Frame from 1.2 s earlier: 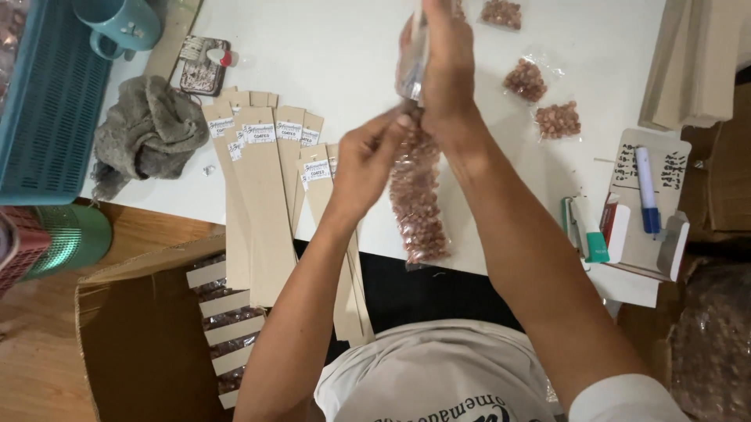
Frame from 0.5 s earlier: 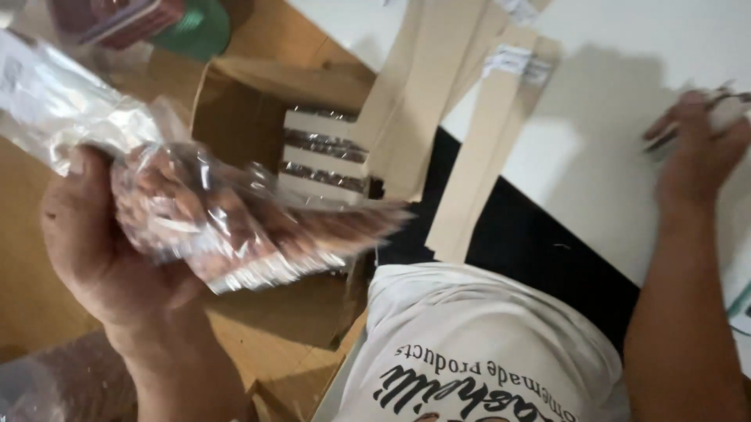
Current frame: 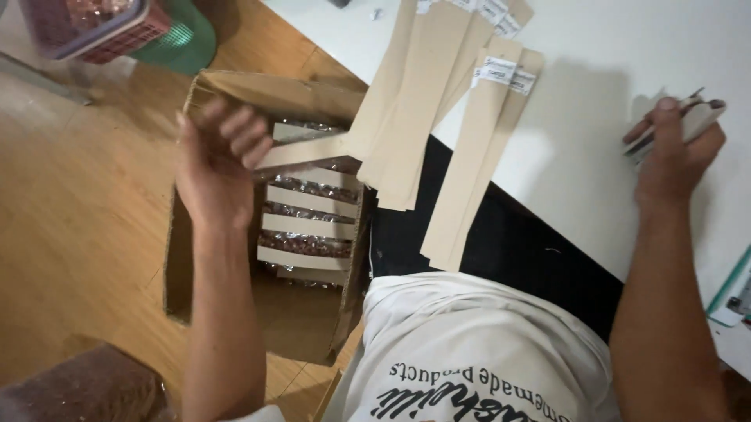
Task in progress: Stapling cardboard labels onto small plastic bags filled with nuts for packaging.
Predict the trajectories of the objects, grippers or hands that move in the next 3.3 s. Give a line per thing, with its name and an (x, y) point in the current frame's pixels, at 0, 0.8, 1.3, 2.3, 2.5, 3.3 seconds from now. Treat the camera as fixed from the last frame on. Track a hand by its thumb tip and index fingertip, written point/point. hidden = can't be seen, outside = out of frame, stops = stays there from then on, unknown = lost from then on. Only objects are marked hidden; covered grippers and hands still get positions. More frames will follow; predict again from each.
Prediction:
beige metal stapler: (675, 127) (692, 120) (730, 111) (615, 60) (612, 58) (641, 98)
small stack of labeled cardboard strips: (481, 158) (478, 143) (486, 71) (472, 72) stops
left hand: (181, 120)/(227, 108) (483, 243)/(469, 180) (449, 135)/(466, 86) (459, 111)/(421, 43) (456, 108)/(422, 43) (315, 345)/(295, 337)
right hand: (665, 99)/(670, 110) (654, 113)/(651, 118) (670, 112)/(685, 106) (569, 86)/(616, 34) (574, 69)/(623, 35) (497, 206)/(515, 145)

